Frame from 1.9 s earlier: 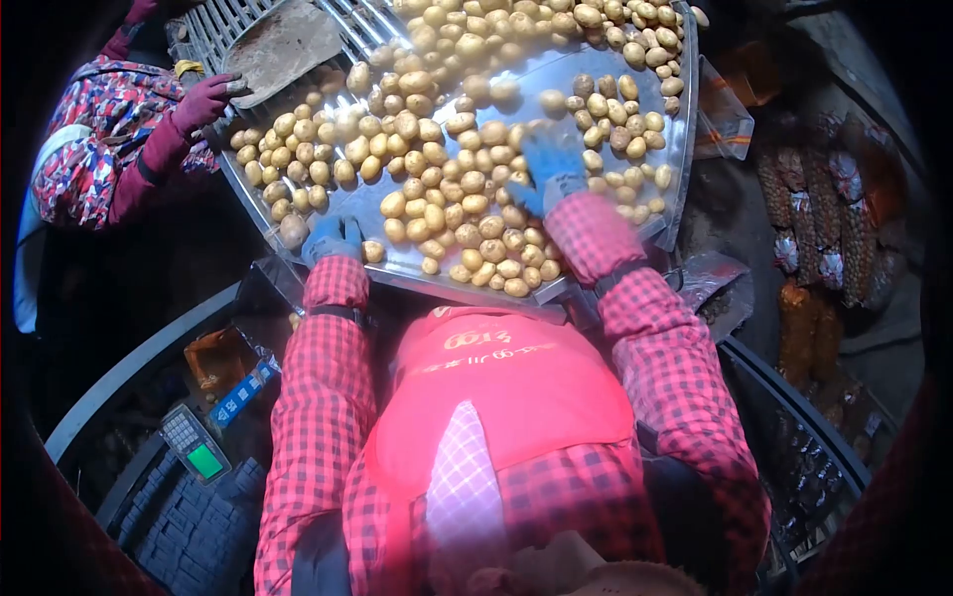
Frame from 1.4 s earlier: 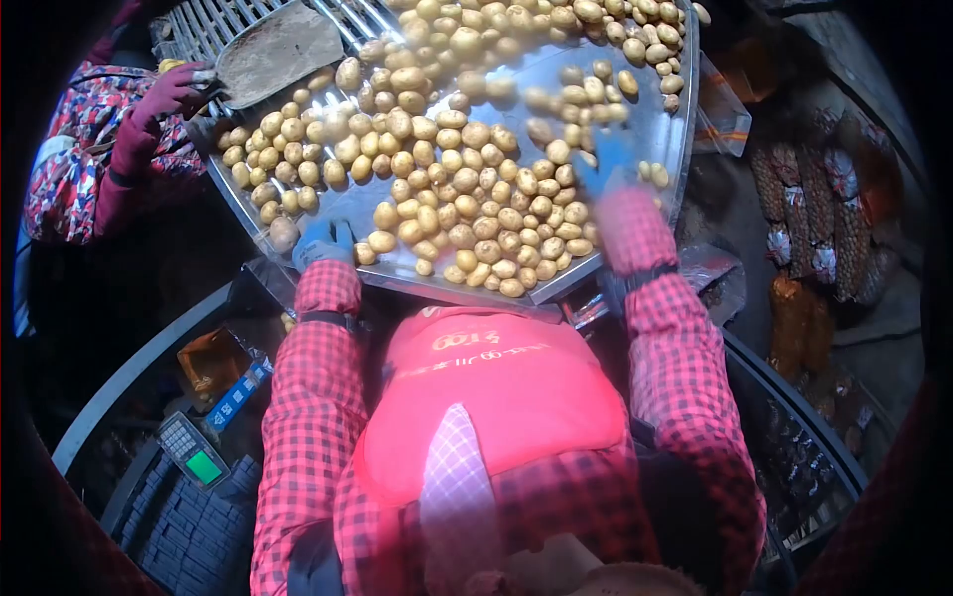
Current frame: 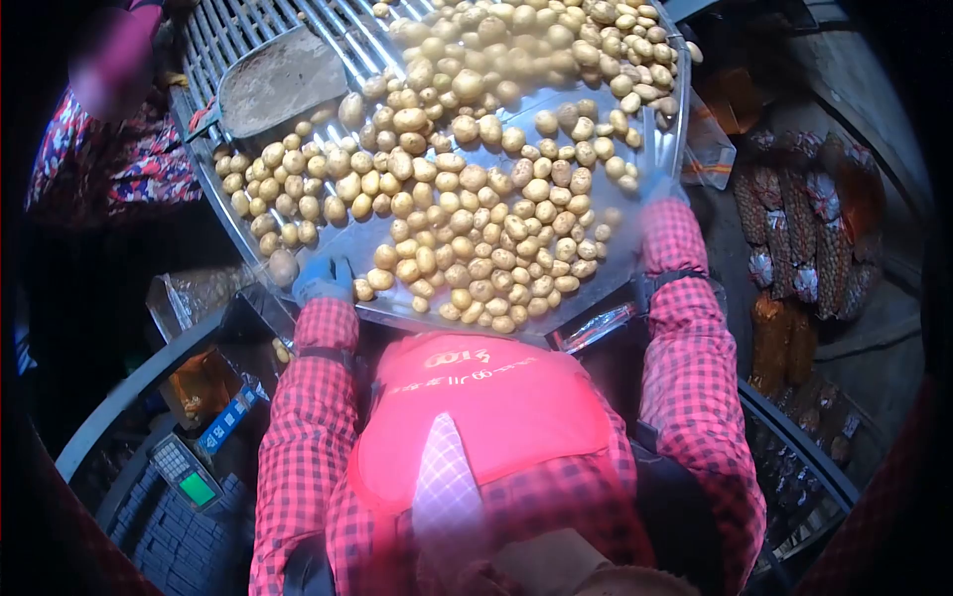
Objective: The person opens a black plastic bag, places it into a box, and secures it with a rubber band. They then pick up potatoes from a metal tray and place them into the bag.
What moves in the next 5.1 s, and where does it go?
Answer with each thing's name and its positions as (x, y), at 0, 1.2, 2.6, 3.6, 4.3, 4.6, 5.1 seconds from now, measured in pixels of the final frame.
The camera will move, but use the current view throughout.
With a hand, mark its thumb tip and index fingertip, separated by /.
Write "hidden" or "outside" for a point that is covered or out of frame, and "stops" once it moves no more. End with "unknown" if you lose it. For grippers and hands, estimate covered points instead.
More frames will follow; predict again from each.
yellow potato: hidden hidden (407, 258) (395, 283) (388, 334) (403, 338) (393, 345)
left hand: (344, 257)/(337, 262) (354, 259)/(344, 262) (422, 295)/(404, 271) (417, 284)/(408, 277) (376, 302)/(391, 309) (389, 298)/(410, 282) (374, 310)/(390, 296)
right hand: (643, 170)/(652, 166) (503, 276)/(520, 236) (532, 296)/(540, 252) (474, 237)/(470, 214) (450, 261)/(438, 247) (424, 261)/(409, 244) (403, 190)/(398, 172)

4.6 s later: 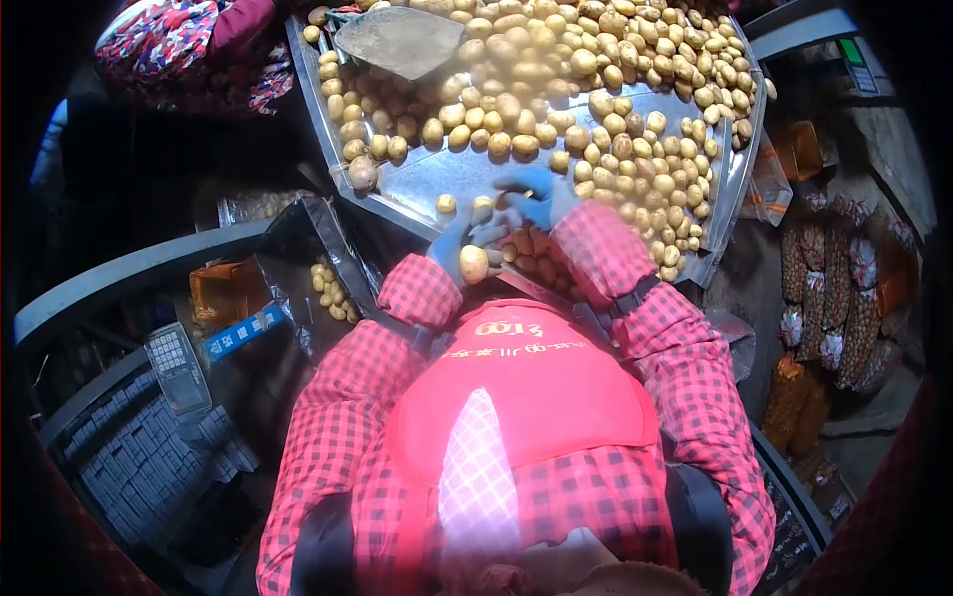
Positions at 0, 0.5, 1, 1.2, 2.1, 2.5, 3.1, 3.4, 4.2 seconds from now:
yellow potato: (474, 264) (459, 270) (481, 277) (470, 280) (320, 304) hidden hidden hidden hidden
yellow potato: hidden hidden hidden hidden (484, 204) (427, 251) hidden hidden hidden
pair of yellow potatoes: hidden hidden hidden hidden hidden hidden (528, 238) (528, 238) (427, 276)
left hand: (477, 212)/(496, 211) (456, 223)/(471, 220) (489, 240)/(505, 226) (463, 231)/(493, 230) (288, 291)/(309, 289) (379, 236)/(406, 230) (285, 289)/(299, 289) (379, 226)/(398, 220) (419, 244)/(441, 249)
right hand: (515, 194)/(504, 175) (508, 128)/(506, 113) (529, 150)/(501, 126) (525, 166)/(507, 141) (512, 215)/(496, 183) (418, 282)/(409, 224) (572, 237)/(573, 208) (563, 233)/(576, 207) (521, 238)/(521, 212)

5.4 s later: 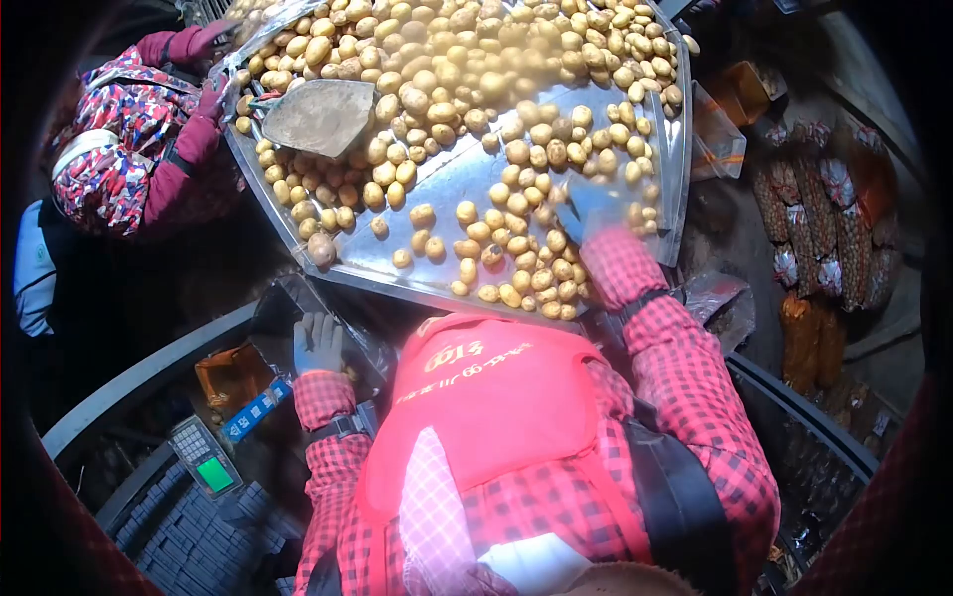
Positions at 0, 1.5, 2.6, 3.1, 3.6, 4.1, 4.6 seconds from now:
yellow potato: hidden (459, 267) (436, 301) (335, 335) hidden hidden hidden
left hand: (295, 325)/(307, 315) (448, 227)/(474, 234) (432, 257)/(461, 251) (319, 310)/(353, 297) (288, 360)/(303, 357) (336, 248)/(348, 238) (377, 242)/(394, 237)
right hand: (565, 201)/(584, 184) (551, 202)/(568, 178) (492, 178)/(478, 163) (401, 263)/(390, 232) (538, 228)/(544, 205) (534, 209)/(538, 174) (603, 251)/(622, 244)

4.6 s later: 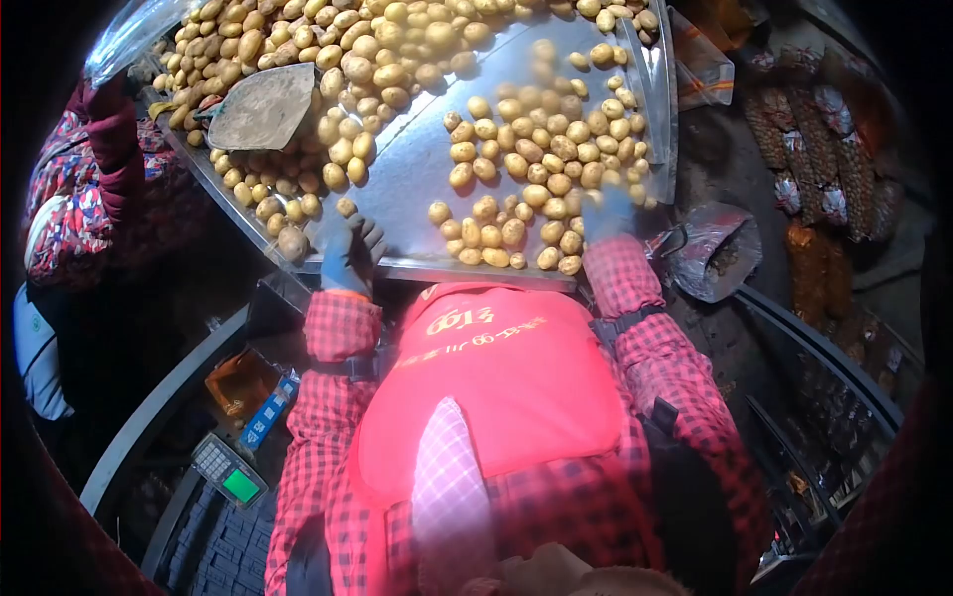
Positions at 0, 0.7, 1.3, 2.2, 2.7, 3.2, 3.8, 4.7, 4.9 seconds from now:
small yellow potato: (439, 213) (439, 213) (361, 261) (368, 255) (371, 254) (370, 255) (371, 256) hidden hidden
left hand: (342, 227)/(362, 216) (387, 213)/(412, 205) (344, 231)/(359, 237) (356, 222)/(374, 234) (358, 220)/(381, 233) (359, 219)/(383, 233) (360, 218)/(384, 232) (477, 240)/(475, 221) (474, 241)/(474, 229)
right hand: (591, 195)/(611, 185) (591, 166)/(603, 144) (559, 198)/(562, 174) (568, 65)/(586, 44) (560, 151)/(573, 147) (447, 131)/(458, 89) (544, 101)/(555, 83) (531, 210)/(530, 202) (516, 213)/(520, 198)

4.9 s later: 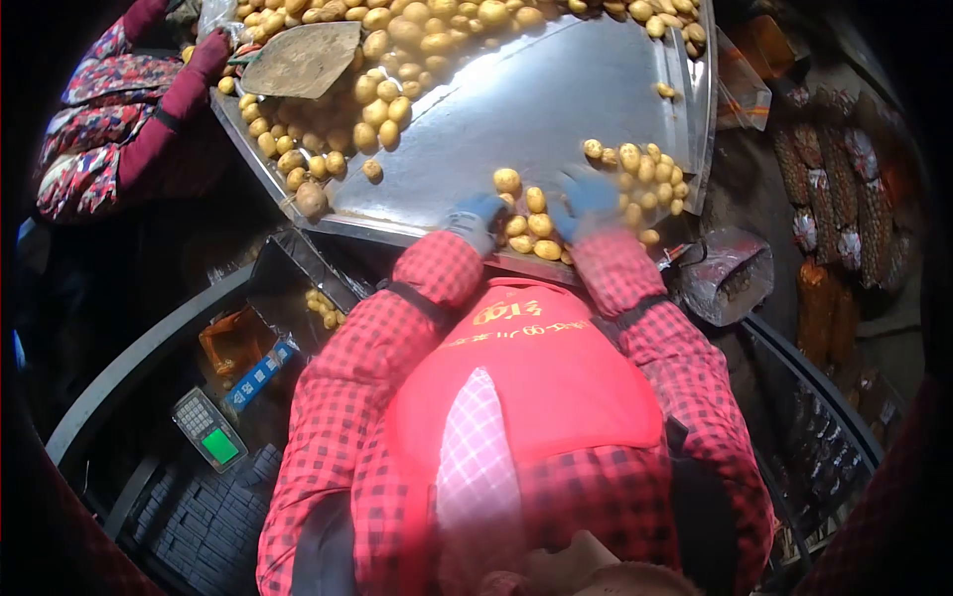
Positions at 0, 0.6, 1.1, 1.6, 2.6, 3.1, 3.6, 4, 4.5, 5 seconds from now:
metal divider bar: (679, 98) (679, 98) (679, 98) (679, 98) (679, 98) (679, 98) (679, 98) (687, 97) (663, 151) (603, 179)
round yellow potato: hidden hidden hidden hidden (681, 105) (681, 105) (681, 105) (681, 105) (640, 108) (448, 223)
left hand: (499, 222)/(500, 211) (418, 198)/(409, 197) stops
right hand: (548, 198)/(554, 183) (589, 227)/(599, 221) (631, 208)/(644, 187) (629, 176)/(639, 173) (654, 210)/(657, 195) (629, 291)/(629, 289) (636, 286)/(636, 278) (680, 113)/(685, 103) (671, 180)/(682, 145) (595, 158)/(611, 140)

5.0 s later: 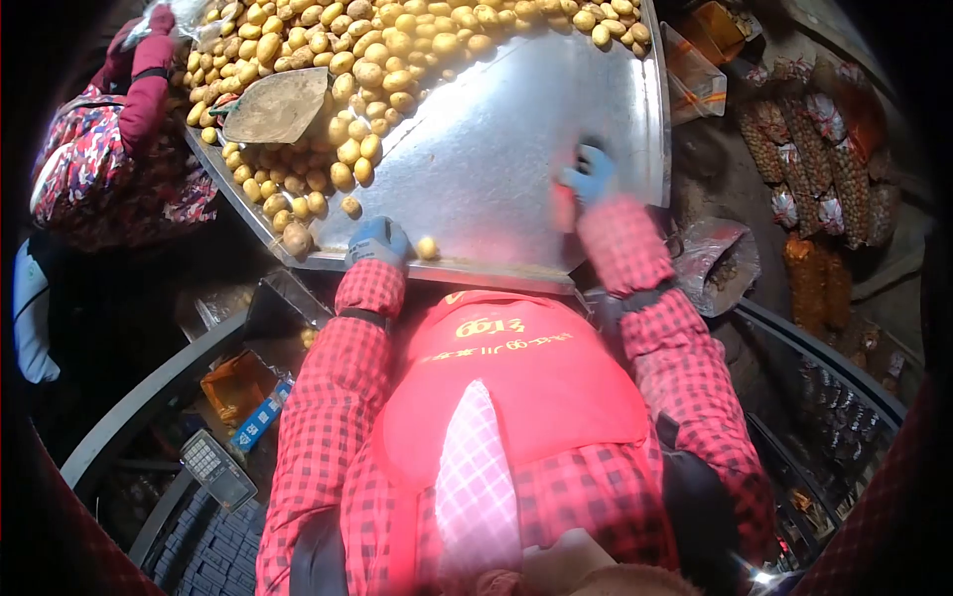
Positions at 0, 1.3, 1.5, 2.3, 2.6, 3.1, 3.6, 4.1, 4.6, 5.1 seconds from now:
metal divider bar: (567, 186) (569, 198) (603, 209) (598, 220) (589, 227) (589, 227) (589, 227) (589, 227) hidden hidden
round yellow potato: (427, 249) (325, 275) hidden hidden hidden hidden hidden hidden hidden hidden
left hand: (395, 223)/(389, 228) (319, 251)/(324, 247) (279, 326)/(296, 322) (261, 268)/(243, 270) (386, 119)/(364, 96) (370, 23)/(348, 18) (385, 23)/(364, 13) (412, 73)/(414, 60) outside outside
right hand: (556, 168)/(570, 148) (543, 212)/(567, 214) (579, 213)/(593, 220) (595, 205)/(603, 231) (590, 115)/(596, 115) outside outside (479, 1)/outside outside outside

